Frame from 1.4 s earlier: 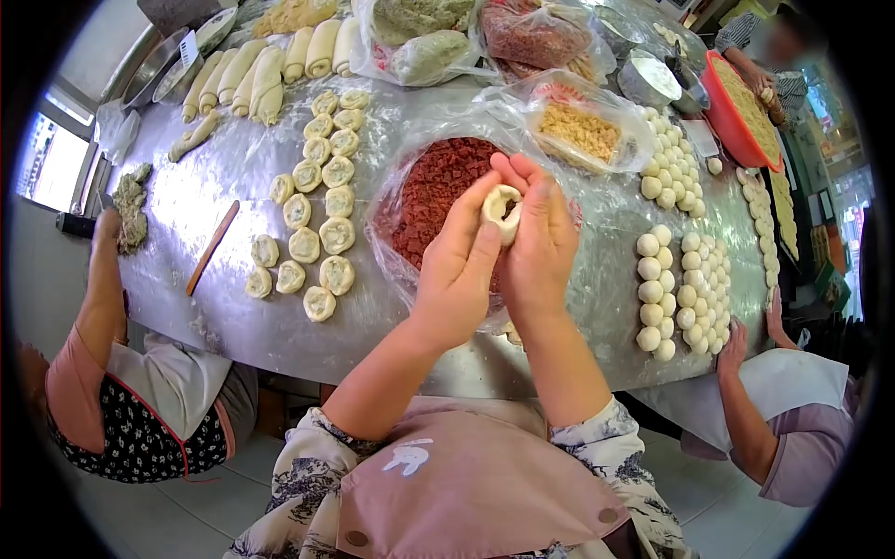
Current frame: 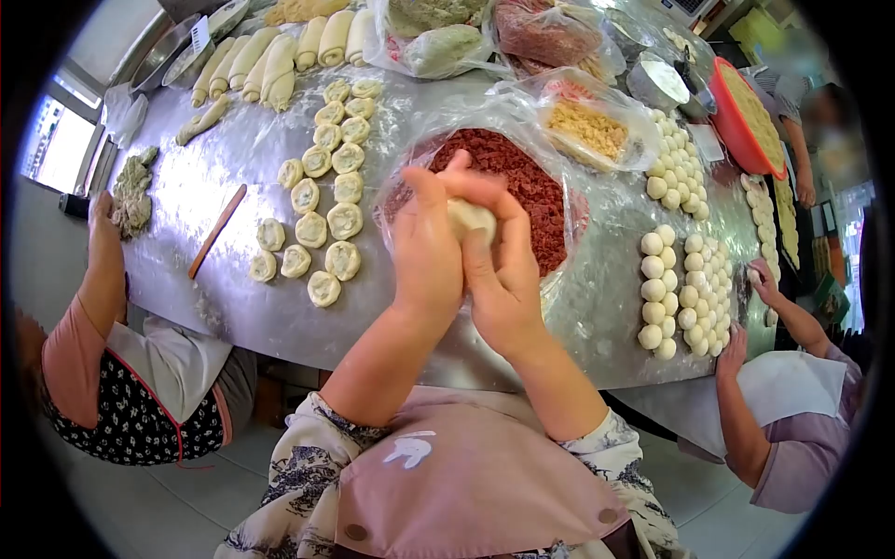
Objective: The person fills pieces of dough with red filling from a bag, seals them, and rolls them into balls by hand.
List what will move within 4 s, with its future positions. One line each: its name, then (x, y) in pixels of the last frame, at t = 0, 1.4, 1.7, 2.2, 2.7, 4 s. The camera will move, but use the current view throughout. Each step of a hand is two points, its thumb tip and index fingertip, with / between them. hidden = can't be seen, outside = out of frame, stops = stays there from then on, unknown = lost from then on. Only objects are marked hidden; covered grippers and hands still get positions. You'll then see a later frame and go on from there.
white dough piece: (471, 221) (630, 326) (652, 369) (654, 358) stops
white dough piece: (263, 266) (263, 266) (263, 266) (263, 266) (263, 266) (475, 226)
left hand: (408, 169)/(484, 186) (496, 232)/(528, 174) (540, 251)/(544, 211) (439, 248)/(461, 210) (239, 276)/(227, 269) (480, 209)/(495, 199)
right hand: (481, 227)/(484, 193) (623, 333)/(643, 314) (644, 371)/(666, 363) (649, 369)/(669, 359) (655, 326)/(666, 311) (511, 205)/(514, 198)

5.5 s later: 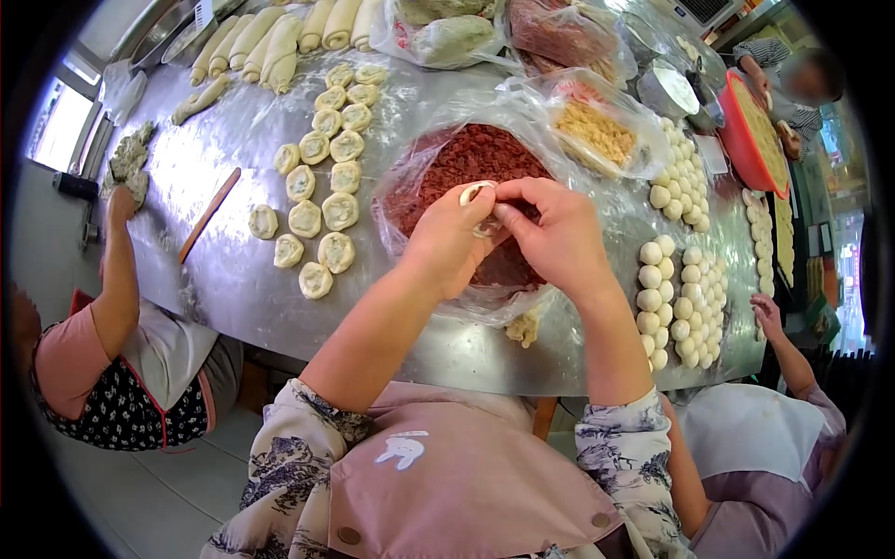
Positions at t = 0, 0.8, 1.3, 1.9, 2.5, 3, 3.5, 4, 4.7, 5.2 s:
white dough piece: (478, 207) (507, 233) hidden hidden hidden hidden (502, 248) (463, 237) (447, 273) (436, 274)
left hand: (488, 188)/(507, 183) (506, 215)/(523, 200) (500, 208)/(533, 197) (546, 229)/(548, 188) (494, 213)/(540, 196) (435, 167)/(458, 212) (463, 199)/(494, 203) (428, 179)/(468, 194) (413, 196)/(440, 238) (400, 202)/(430, 237)
right hand: (505, 207)/(504, 188) (480, 268)/(512, 196) (528, 222)/(536, 199) (564, 196)/(523, 187) (547, 190)/(565, 155) (512, 232)/(533, 182) (516, 247)/(511, 226) (560, 245)/(577, 210) (679, 167)/(696, 166) (674, 170)/(693, 167)

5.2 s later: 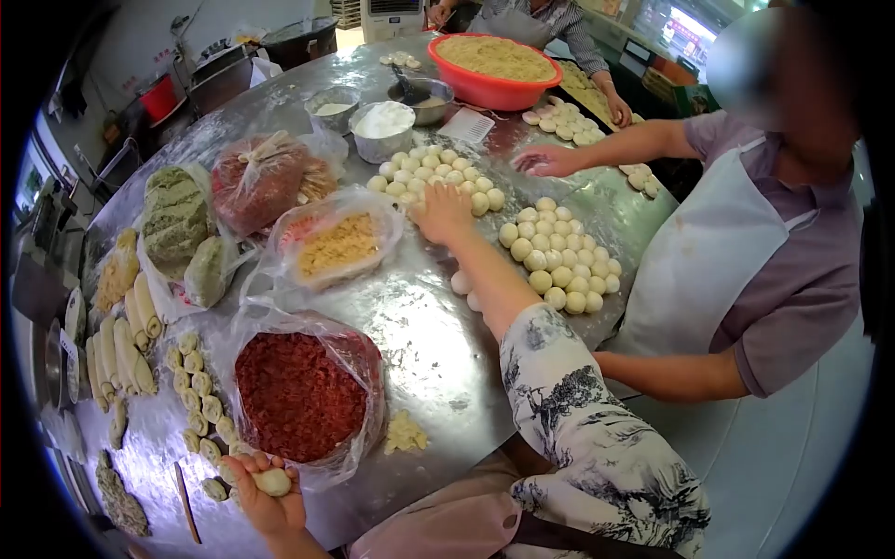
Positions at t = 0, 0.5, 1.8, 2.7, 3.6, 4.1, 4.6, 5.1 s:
white dough piece: (273, 482) (278, 478) (282, 478) (287, 489) stops
left hand: (222, 459)/(249, 467) (229, 455)/(256, 464) (232, 452)/(259, 469) (234, 459)/(264, 480) (237, 463)/(264, 482) (242, 463)/(267, 484) (245, 462)/(271, 484) (243, 457)/(266, 477)
right hand: (414, 200)/(433, 175) (545, 151)/(574, 142) (550, 168)/(568, 158) (454, 206)/(457, 190) (440, 235)/(453, 235) (439, 237)/(452, 226) (433, 236)/(450, 225) (539, 234)/(561, 216)

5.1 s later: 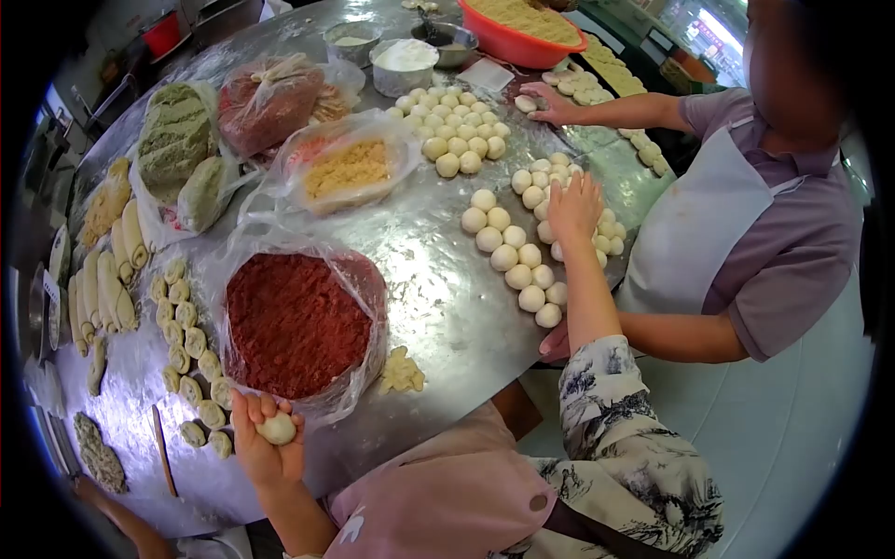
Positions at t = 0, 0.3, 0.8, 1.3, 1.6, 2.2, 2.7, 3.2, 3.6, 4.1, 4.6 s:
white dough piece: (277, 428) (278, 429) (277, 429) (275, 432) (281, 425) (254, 416) (275, 422) (389, 313) (451, 255) (455, 238) (460, 239)
left hand: (228, 393)/(253, 417) (228, 391)/(254, 416) (227, 394)/(253, 419) (224, 394)/(251, 419) (228, 386)/(255, 414) (189, 425)/(220, 362) (212, 416)/(263, 392) (254, 403)/(301, 384) (254, 412)/(276, 368) (267, 417)/(285, 392) (243, 424)/(261, 405)
right hand: (555, 184)/(578, 171) (558, 197)/(578, 187) (555, 200)/(570, 187) (497, 246)/(510, 211) (486, 249)/(494, 212) (265, 408)/(260, 395) (264, 400)/(262, 402) (293, 414)/(281, 383) (444, 264)/(453, 240) (456, 246)/(449, 219) (463, 245)/(461, 228)

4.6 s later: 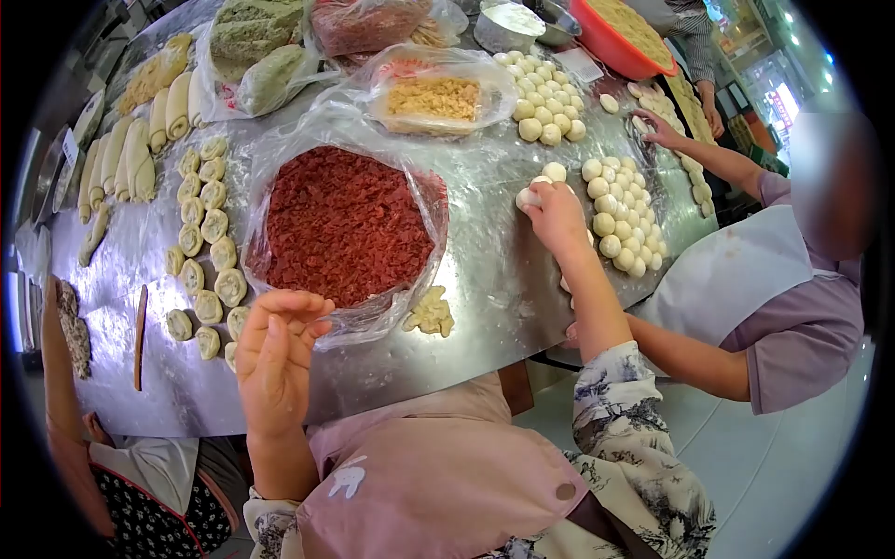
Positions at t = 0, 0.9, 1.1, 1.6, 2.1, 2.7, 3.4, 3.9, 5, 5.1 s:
white dough piece: (207, 342) (207, 343) (215, 343) (254, 286) (324, 244) (324, 237) (311, 222) (313, 232) hidden hidden
left hand: (267, 317)/(296, 299) (209, 343)/(201, 354) (224, 340)/(208, 348) (232, 270)/(257, 245) (306, 224)/(325, 218) (310, 211)/(337, 197) (316, 220)/(313, 202) (303, 217)/(322, 205) (330, 223)/(366, 197) (328, 226)/(357, 199)
right hand: (532, 206)/(534, 190) (299, 224)/(295, 186) (287, 273)/(276, 228) (361, 261)/(353, 236) (353, 209)/(358, 197) (340, 233)/(326, 207) (353, 201)/(340, 178) (365, 217)/(358, 192) (337, 223)/(331, 200) (334, 229)/(326, 205)

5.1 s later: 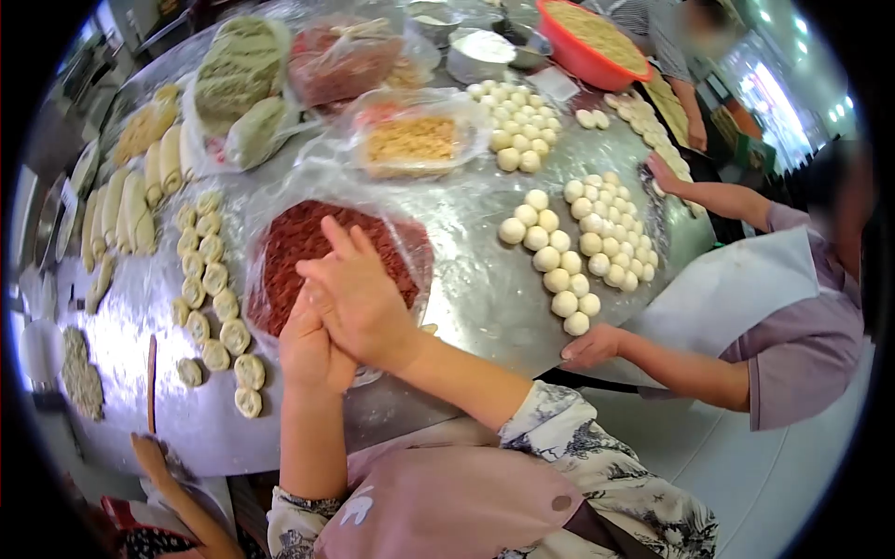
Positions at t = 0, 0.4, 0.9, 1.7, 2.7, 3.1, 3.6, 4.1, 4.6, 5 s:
white dough piece: hidden (330, 279) (317, 296) (297, 325) (303, 330) (308, 328) (355, 341) (527, 261) (523, 255) (510, 261)
left hand: (312, 283)/(336, 255) (312, 285)/(328, 251) (241, 329)/(271, 251) (234, 297)/(275, 316) (215, 327)/(267, 282) (236, 330)/(297, 293) (291, 346)/(347, 304) (277, 325)/(300, 300) (244, 360)/(259, 340) (204, 408)/(187, 410)
right hand: (315, 288)/(305, 267) (353, 239)/(339, 214) (318, 279)/(316, 278) (294, 333)/(303, 261) (321, 308)/(310, 313) (320, 315)/(307, 312) (326, 347)/(324, 314) (522, 272)/(533, 247) (518, 267)/(528, 247) (516, 245)/(530, 221)

